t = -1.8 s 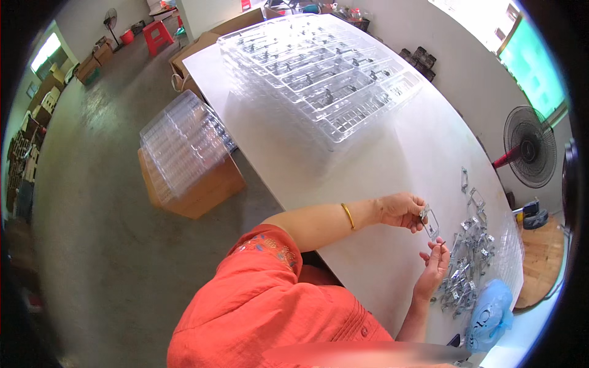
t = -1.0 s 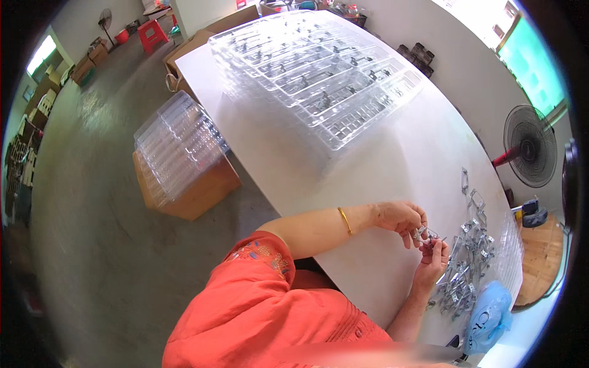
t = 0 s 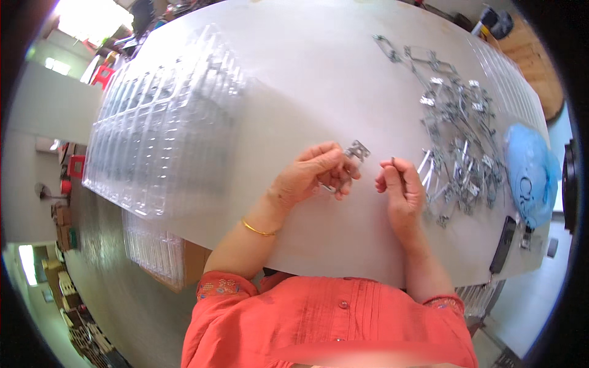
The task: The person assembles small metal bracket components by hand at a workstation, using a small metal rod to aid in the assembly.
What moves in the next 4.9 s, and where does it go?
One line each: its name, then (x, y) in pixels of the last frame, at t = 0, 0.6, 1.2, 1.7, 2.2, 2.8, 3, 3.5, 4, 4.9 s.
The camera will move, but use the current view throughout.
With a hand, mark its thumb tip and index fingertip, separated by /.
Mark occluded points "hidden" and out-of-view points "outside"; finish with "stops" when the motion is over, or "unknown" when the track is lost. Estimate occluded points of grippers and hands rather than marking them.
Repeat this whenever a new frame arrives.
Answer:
rectangular metal bracket: (342, 166) (348, 176) (350, 173) (352, 183) (356, 205) (344, 179) (348, 179) (355, 184) (350, 182) (359, 191)
small metal rod: (393, 162) (372, 172) (369, 172) (366, 180) (370, 175) (376, 169) (376, 168) (378, 171) (372, 170) hidden
left hand: (341, 152)/(345, 170) (351, 165)/(345, 167) (353, 179)/(347, 163) (355, 193)/(356, 178) (354, 210)/(364, 194) (344, 162)/(358, 159) (350, 166)/(360, 160) (361, 180)/(370, 168) (358, 182)/(369, 175) (357, 195)/(369, 189)
right hand: (392, 170)/(388, 166) (373, 182)/(375, 175) (372, 183)/(377, 170) (369, 183)/(368, 184) (375, 182)/(377, 185) (384, 180)/(392, 176) (384, 177)/(392, 175) (389, 175)/(384, 190) (379, 177)/(373, 191) (376, 179)/(368, 190)

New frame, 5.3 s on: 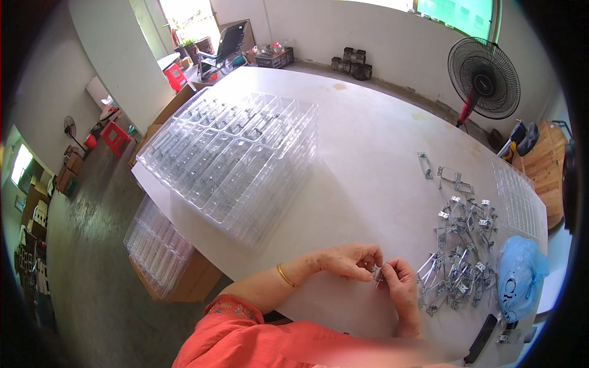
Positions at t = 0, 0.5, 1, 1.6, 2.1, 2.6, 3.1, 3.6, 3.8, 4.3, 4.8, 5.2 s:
rectangular metal bracket: (373, 272) (365, 247) (373, 255) (365, 254) (376, 247) (378, 250) (364, 263) (371, 252) (373, 252) (376, 259) (371, 275) (373, 245)
small metal rod: hidden (391, 249) (387, 257) (380, 255) (394, 250) (398, 250) (388, 258) (393, 252) (394, 252) (387, 253) (391, 259) (396, 250)
left hand: (369, 277)/(379, 267) (369, 237)/(379, 235) (375, 258)/(384, 246) (366, 264)/(381, 244) (371, 256)/(374, 234) (374, 257)/(382, 240) (372, 249)/(369, 259) (369, 241)/(368, 250) (373, 246)/(369, 252) (369, 265)/(363, 265) (362, 280)/(361, 278) (370, 237)/(368, 244)
right hand: (387, 264)/(384, 270) (402, 257)/(404, 256) (391, 264)/(398, 262) (385, 265)/(387, 257) (396, 257)/(394, 255) (401, 255)/(401, 254) (392, 263)/(393, 261) (396, 261)/(397, 261) (396, 259)/(398, 259) (387, 264)/(384, 255) (394, 262)/(388, 266) (396, 256)/(392, 255)

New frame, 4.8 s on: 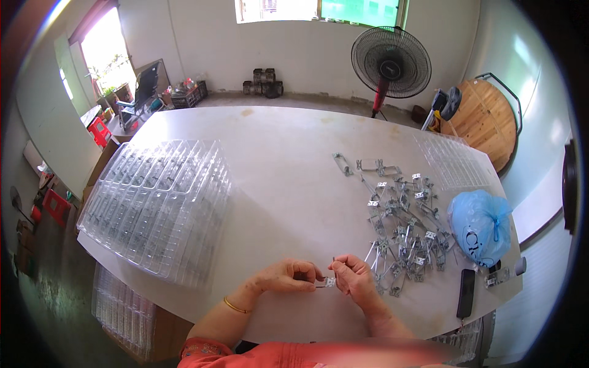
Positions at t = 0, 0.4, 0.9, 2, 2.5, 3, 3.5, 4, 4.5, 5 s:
rectangular metal bracket: (320, 282) (309, 254) (311, 260) (334, 264) (332, 265) (336, 263) (317, 236) (310, 233) (316, 243) (324, 245)
small metal rod: (333, 261) (335, 252) (331, 257) hidden hidden hidden hidden (326, 223) (326, 225) (336, 235)
left hand: (314, 289)/(312, 287) (304, 248)/(305, 254) (310, 265)/(305, 266) (342, 263)/(346, 258) (339, 265)/(344, 264) (340, 267)/(346, 265) (314, 223)/(327, 231) (307, 220)/(320, 223) (320, 236)/(327, 232) (327, 240)/(332, 235)
right hand: (337, 263)/(333, 268) (337, 257)/(333, 257) (335, 261)/(333, 256) (357, 244)/(354, 249) (351, 244)/(353, 251) (356, 226)/(359, 232) (348, 225)/(348, 222) (333, 227)/(334, 224) (330, 231)/(331, 220) (343, 229)/(335, 229)

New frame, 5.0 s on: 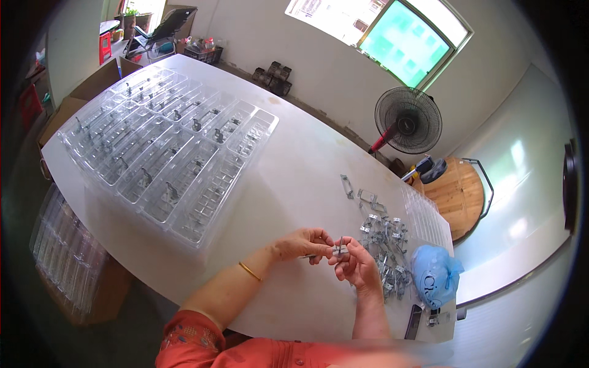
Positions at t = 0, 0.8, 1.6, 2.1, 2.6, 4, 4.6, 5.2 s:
rectangular metal bracket: (326, 253) (326, 258) (313, 244) (314, 251) (315, 248) (221, 178) (205, 171) (205, 171)
small metal rod: (340, 247) (336, 260) (330, 254) (340, 262) hidden hidden hidden hidden
left hand: (331, 249)/(332, 246) (330, 260)/(330, 255) (322, 241)/(322, 242) (323, 250)/(321, 250) (320, 230)/(317, 238) (195, 190)/(187, 199) (180, 182)/(170, 190) (198, 194)/(183, 197)
right hand: (349, 243)/(340, 241) (339, 250)/(337, 254) (331, 264)/(328, 250) (337, 259)/(334, 256) (340, 253)/(337, 248) (318, 267)/(314, 266) stops

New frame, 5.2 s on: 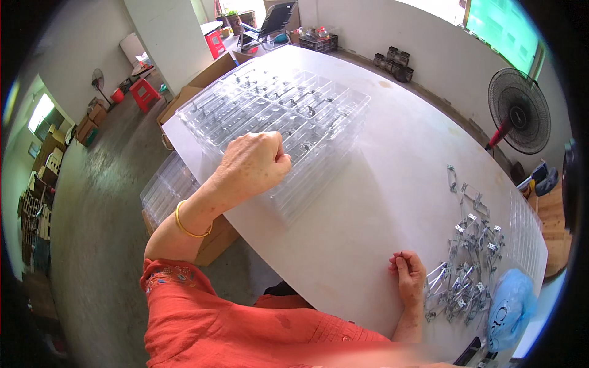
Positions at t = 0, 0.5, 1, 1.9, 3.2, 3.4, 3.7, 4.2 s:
rectangular metal bracket: (452, 178) (452, 178) (452, 178) (422, 205) (410, 249) (408, 250) stops
small metal rod: hidden hidden (353, 269) (348, 271) (428, 255) (426, 256) (424, 254) (420, 252)
left hand: (285, 157)/(274, 159) (320, 190)/(305, 195) (423, 215)/(416, 211) (412, 209)/(415, 207) (392, 237)/(397, 241) (394, 228)/(397, 240) (396, 236)/(386, 249) (397, 241)/(390, 250)
right hand: (400, 258)/(398, 256) (391, 259)/(390, 256) (360, 277)/(359, 271) (355, 279)/(353, 273) (424, 261)/(426, 257) (422, 263)/(424, 259) (419, 260)/(421, 256) (417, 259)/(419, 256)

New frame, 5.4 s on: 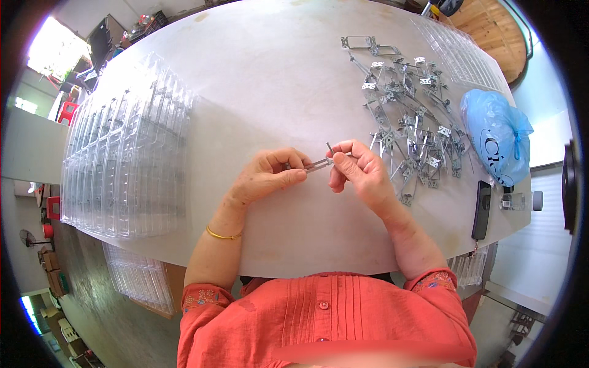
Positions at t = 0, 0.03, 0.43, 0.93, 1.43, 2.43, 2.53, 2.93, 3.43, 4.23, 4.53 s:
rectangular metal bracket: (315, 166) (315, 166) (322, 188) (302, 150) (306, 154) (308, 159) (308, 158) (311, 162) (300, 152) (310, 151) (295, 157)
small metal rod: (331, 150) (333, 150) (344, 163) (331, 144) (332, 149) (347, 153) (337, 153) (335, 157) (330, 149) (332, 149) (321, 157)
left hand: (305, 174)/(300, 177) (306, 175)/(301, 177) (312, 194)/(308, 194) (287, 149)/(285, 158) (292, 156)/(291, 165) (296, 156)/(296, 167) (295, 155)/(293, 167) (300, 164)/(298, 174) (289, 158)/(286, 168) (293, 166)/(309, 132) (288, 157)/(302, 138)
right hand: (337, 155)/(333, 153) (338, 154)/(333, 154) (341, 154)/(343, 162) (338, 155)/(335, 155) (337, 157)/(334, 151) (359, 145)/(361, 147) (349, 156)/(355, 152) (339, 161)/(347, 159) (337, 158)/(339, 166) (340, 153)/(333, 155) (330, 161)/(324, 162)

